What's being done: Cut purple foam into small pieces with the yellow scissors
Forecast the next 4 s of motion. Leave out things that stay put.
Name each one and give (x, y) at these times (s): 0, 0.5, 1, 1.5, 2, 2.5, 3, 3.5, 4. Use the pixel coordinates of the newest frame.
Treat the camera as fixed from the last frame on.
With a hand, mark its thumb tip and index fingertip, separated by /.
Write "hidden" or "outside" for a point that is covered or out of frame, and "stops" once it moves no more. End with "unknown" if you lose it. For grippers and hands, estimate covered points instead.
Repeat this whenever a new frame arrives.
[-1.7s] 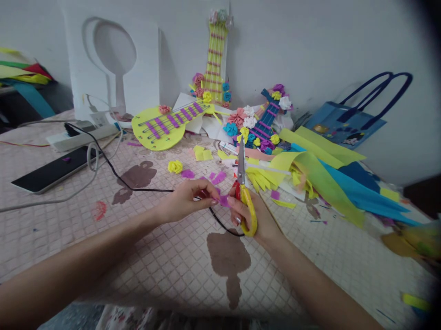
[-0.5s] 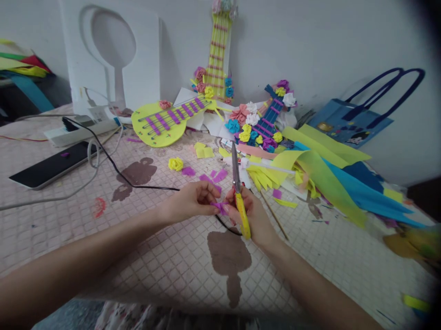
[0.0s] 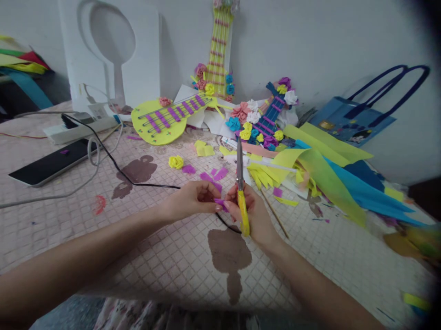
left hand: (224, 212)/(219, 201) (224, 204)/(216, 205) (222, 204)/(215, 205) (222, 202)/(214, 204) (223, 208)/(217, 207) (223, 204)/(217, 207) (221, 203)/(215, 206) (222, 204)/(215, 206) (223, 188)/(217, 205)

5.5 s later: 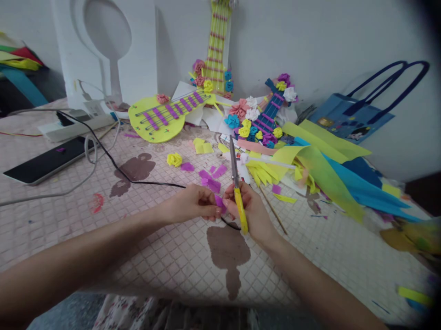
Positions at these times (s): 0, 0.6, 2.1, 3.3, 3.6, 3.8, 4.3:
yellow-handled scissors: (236, 187) (236, 186) (237, 184) (221, 194) stops
small purple foam piece: (220, 204) (220, 204) (217, 189) (202, 157) stops
left hand: (224, 214)/(220, 215) (222, 200)/(214, 204) (219, 188)/(211, 192) (199, 158)/(196, 164) stops
right hand: (221, 203)/(229, 195) (219, 202)/(229, 196) (222, 195)/(228, 196) (212, 208)/(221, 211) stops

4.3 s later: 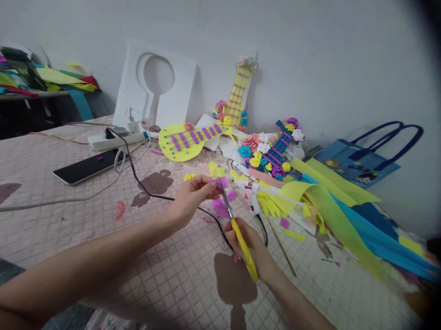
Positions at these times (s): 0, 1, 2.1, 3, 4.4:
yellow-handled scissors: (232, 218) (233, 219) (250, 211) (244, 213) (249, 214)
small purple foam piece: (222, 183) (219, 184) (230, 230) (228, 231) (228, 214)
left hand: (220, 184)/(214, 187) (219, 183)/(215, 187) (235, 231)/(227, 233) (234, 230)/(226, 230) (234, 216)/(223, 217)
right hand: (222, 231)/(229, 237) (222, 231)/(228, 238) (236, 231)/(240, 222) (229, 231)/(235, 223) (239, 226)/(237, 225)

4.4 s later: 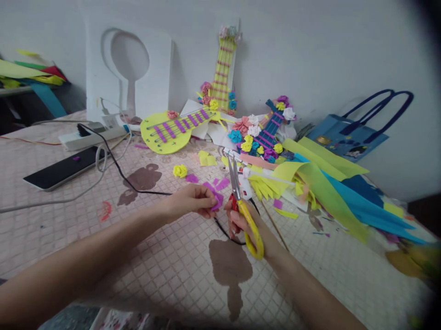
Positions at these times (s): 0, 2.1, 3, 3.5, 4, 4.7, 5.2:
yellow-handled scissors: (238, 200) (227, 211) (235, 197) (236, 199) (234, 202) (227, 212) (228, 212)
small purple foam piece: (217, 203) (203, 188) (216, 212) (217, 218) (213, 201) (205, 191) (204, 191)
left hand: (222, 204)/(212, 206) (209, 183)/(201, 186) (222, 210)/(213, 212) (223, 214)/(215, 216) (218, 201)/(210, 203) (208, 189)/(201, 189) (207, 188)/(200, 190)
right hand: (228, 214)/(228, 212) (218, 223)/(232, 228) (222, 218)/(229, 213) (220, 219)/(228, 212) (223, 215)/(227, 216) (218, 226)/(232, 231) (218, 228)/(233, 230)

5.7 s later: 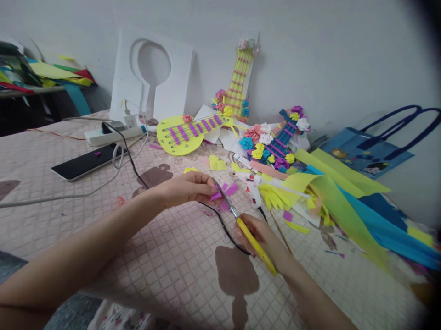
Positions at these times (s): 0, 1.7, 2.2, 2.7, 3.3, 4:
yellow-handled scissors: (238, 218) (251, 202) stops
small purple foam piece: (216, 195) (231, 218) (232, 219) (233, 217) (235, 215) (231, 213)
left hand: (221, 192)/(213, 193) (255, 264)/(253, 256) unknown
right hand: (228, 236)/(242, 238) (235, 222)/(241, 219) stops

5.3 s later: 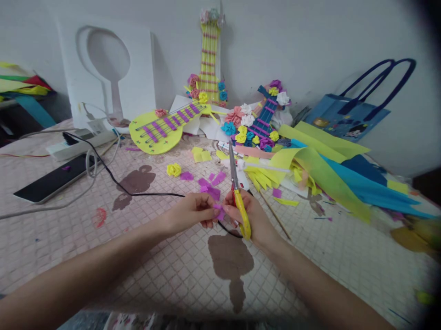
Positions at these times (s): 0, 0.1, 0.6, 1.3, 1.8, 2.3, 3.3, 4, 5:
yellow-handled scissors: (236, 190) (237, 189) (240, 188) (237, 189) (228, 196) (223, 202) stops
small purple foam piece: (219, 212) (218, 212) (220, 209) (219, 210) (204, 182) (197, 176) stops
left hand: (225, 210)/(215, 215) (222, 201)/(216, 213) (224, 209)/(217, 211) (224, 208)/(217, 212) (207, 180)/(203, 186) (199, 174)/(196, 180) stops
right hand: (221, 209)/(230, 203) (222, 209)/(231, 202) (223, 207)/(231, 201) (220, 209)/(228, 203) (222, 205)/(225, 213) (215, 217)/(222, 220) (212, 219)/(224, 221) (215, 218)/(227, 221) (215, 220)/(228, 223)

